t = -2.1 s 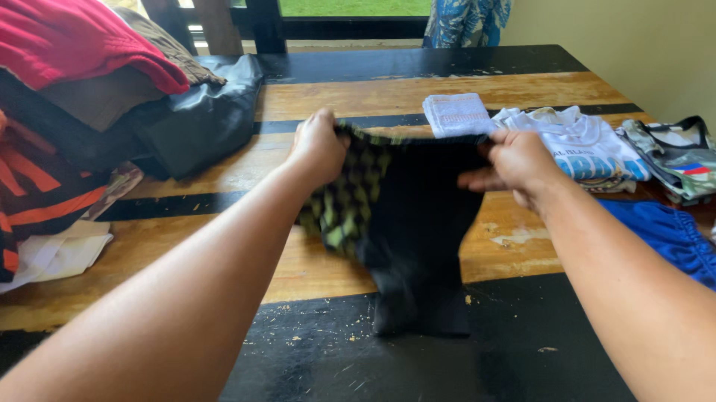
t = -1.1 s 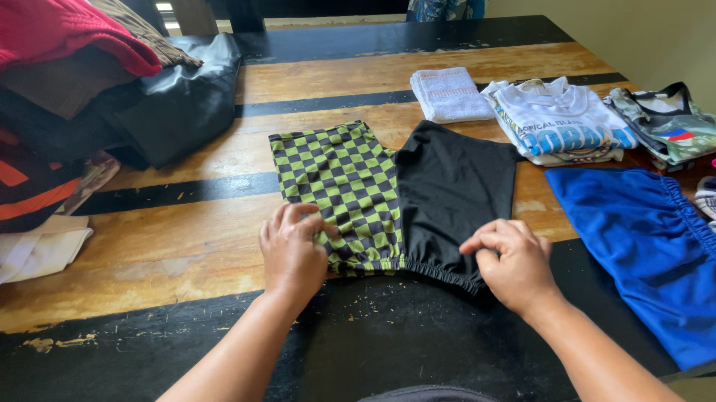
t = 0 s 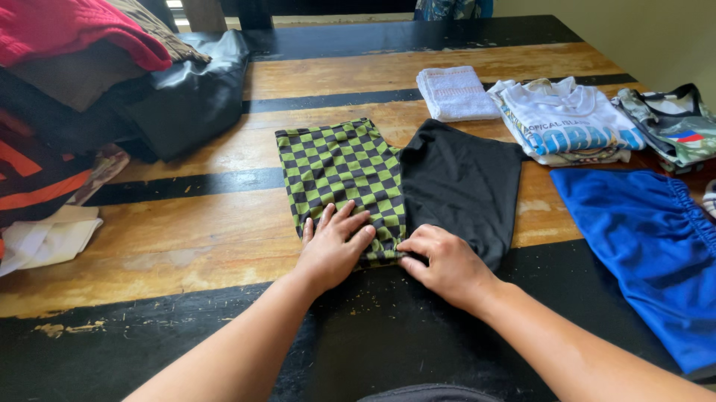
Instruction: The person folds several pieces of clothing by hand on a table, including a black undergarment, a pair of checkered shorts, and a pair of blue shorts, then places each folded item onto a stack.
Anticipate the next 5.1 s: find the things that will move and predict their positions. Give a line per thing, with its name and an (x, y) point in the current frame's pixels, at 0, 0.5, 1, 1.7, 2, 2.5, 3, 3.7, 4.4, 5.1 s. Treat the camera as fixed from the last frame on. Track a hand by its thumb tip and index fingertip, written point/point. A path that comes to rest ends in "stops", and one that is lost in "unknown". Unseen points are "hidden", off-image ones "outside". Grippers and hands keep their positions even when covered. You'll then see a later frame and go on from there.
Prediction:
black and green checkered shorts: (403, 199) (402, 189) (406, 187) (411, 203) (404, 214) (409, 202) (434, 176) (413, 243) (410, 254) (437, 138)
left hand: (370, 234)/(368, 212) (405, 267)/(411, 256) (394, 247)/(388, 245) (310, 172)/(285, 178) (344, 175)/(328, 175) (339, 150)/(332, 137) (330, 98)/(348, 111) (349, 125)/(344, 125) (355, 152)/(343, 148) (369, 192)/(363, 182)
right hand: (399, 266)/(399, 247) (420, 214)/(413, 211) (449, 187)/(435, 182) (518, 164)/(503, 164) (464, 179)/(456, 185) (475, 153)/(471, 156) (541, 92)/(518, 114) (502, 134)/(503, 134) (476, 165)/(481, 153) (487, 206)/(499, 200)

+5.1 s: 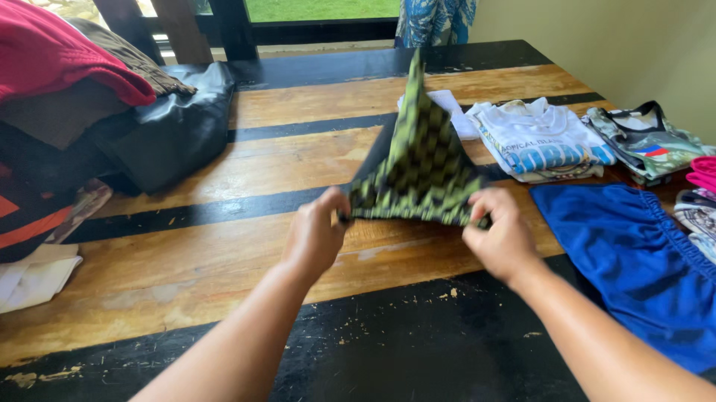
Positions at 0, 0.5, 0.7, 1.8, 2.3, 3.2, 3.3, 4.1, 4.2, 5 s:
black and green checkered shorts: (416, 162) (417, 240) (416, 231) (414, 250) (420, 251) (420, 249) (419, 248) (419, 239) stops
left hand: (352, 217)/(345, 208) (350, 280)/(351, 286) (392, 265)/(390, 244) (387, 185)/(410, 157) (410, 172)/(404, 174) (394, 177)/(392, 166) (400, 159)/(396, 154) (381, 155)/(383, 138) (385, 155)/(385, 145) (443, 209)/(427, 203)
right hand: (469, 226)/(481, 220) (492, 296)/(477, 306) (434, 257)/(431, 238) (421, 198)/(418, 198) (441, 179)/(429, 161) (445, 166)/(447, 165) (445, 162)/(450, 165) (446, 163)/(445, 152) (450, 157)/(450, 143) (435, 198)/(433, 203)

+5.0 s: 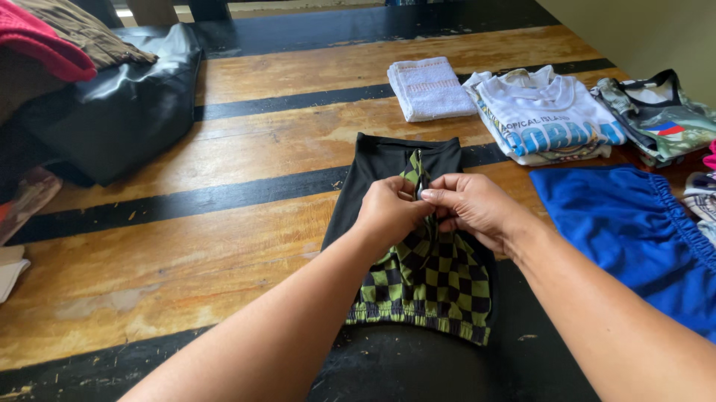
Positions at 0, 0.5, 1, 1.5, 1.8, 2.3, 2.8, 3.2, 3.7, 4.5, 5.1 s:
black and green checkered shorts: (412, 240) (408, 237) (408, 228) (404, 215) (405, 220) (406, 227) (407, 225) (384, 234) (360, 246) (363, 247) (370, 268)
left hand: (433, 204)/(416, 196) (349, 146)/(368, 147) (363, 158)/(346, 153) (366, 102)/(370, 115) (362, 125)/(362, 130) (362, 136)/(336, 130) (374, 285)/(323, 234) (275, 236)/(284, 201) (303, 293)/(259, 293) (297, 319)/(287, 329) (278, 308)/(240, 339)
right hand: (425, 193)/(422, 198) (486, 170)/(470, 170) (477, 155)/(477, 165) (466, 80)/(447, 96) (451, 91)/(451, 113) (455, 132)/(471, 117) (464, 219)/(476, 223) (436, 267)/(438, 273) (494, 229)/(497, 236) (496, 209)/(494, 205) (482, 218)/(494, 223)

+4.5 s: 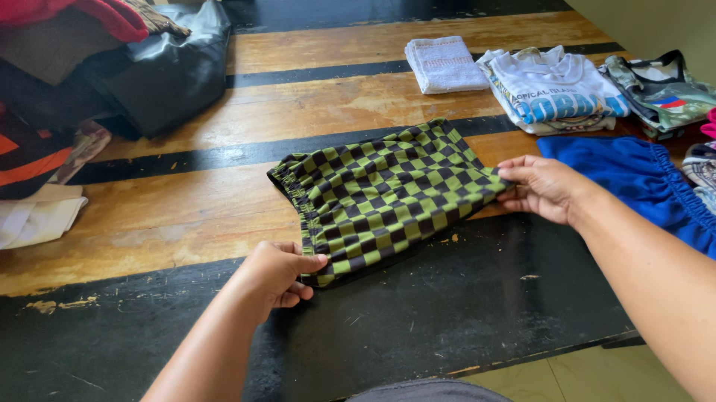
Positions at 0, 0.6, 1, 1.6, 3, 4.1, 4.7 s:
black and green checkered shorts: (383, 199) (389, 216) (396, 218) (393, 212) (376, 210) (367, 223) (395, 199)
left hand: (326, 253)/(316, 263) (308, 245)/(274, 271) (291, 172)/(274, 188) (277, 165)/(270, 182) (290, 283)/(298, 261) (284, 282)/(291, 265) (361, 125)/(359, 137)
right hand: (502, 171)/(501, 169) (490, 179)/(501, 185) (448, 138)/(456, 147) (451, 130)/(457, 138) (367, 319)/(382, 295) (416, 325)/(399, 298) (463, 160)/(464, 151)

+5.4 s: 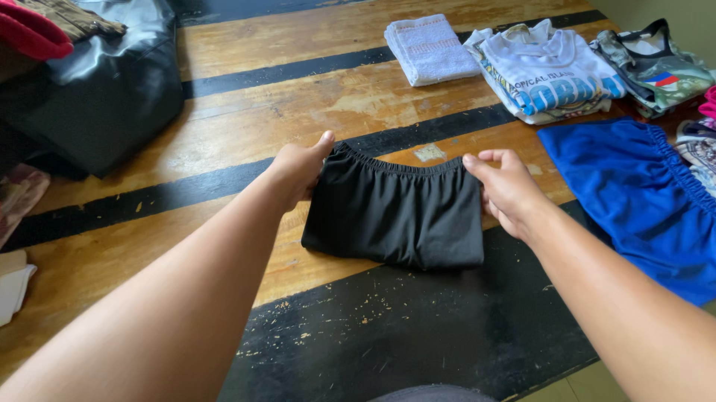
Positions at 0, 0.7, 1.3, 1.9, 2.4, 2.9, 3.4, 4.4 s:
black and green checkered shorts: (396, 212) (399, 227) (391, 229) (394, 223) (396, 234) (564, 180) (628, 191) (581, 176)
left hand: (331, 137)/(317, 167) (328, 228)/(313, 225) (368, 266)/(358, 219) (326, 257)/(297, 248) (338, 219)/(348, 217) (520, 122)/(527, 120) (584, 143)/(584, 152) (546, 129)/(532, 127)
right hand: (465, 158)/(476, 156) (473, 233)/(491, 217) (418, 252)/(444, 211) (451, 244)/(473, 248) (461, 279)/(440, 263) (662, 238)/(618, 218) (706, 231)/(673, 216) outside

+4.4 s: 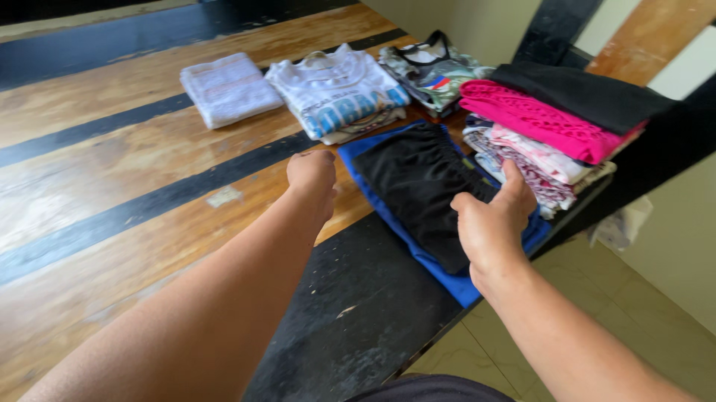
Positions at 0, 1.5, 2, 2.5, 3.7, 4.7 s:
navy blue shorts: hidden hidden hidden hidden (132, 248) (97, 273)
right hand: (459, 203)/(512, 165) outside outside outside (187, 142)/(161, 114) (152, 386)/(132, 313)

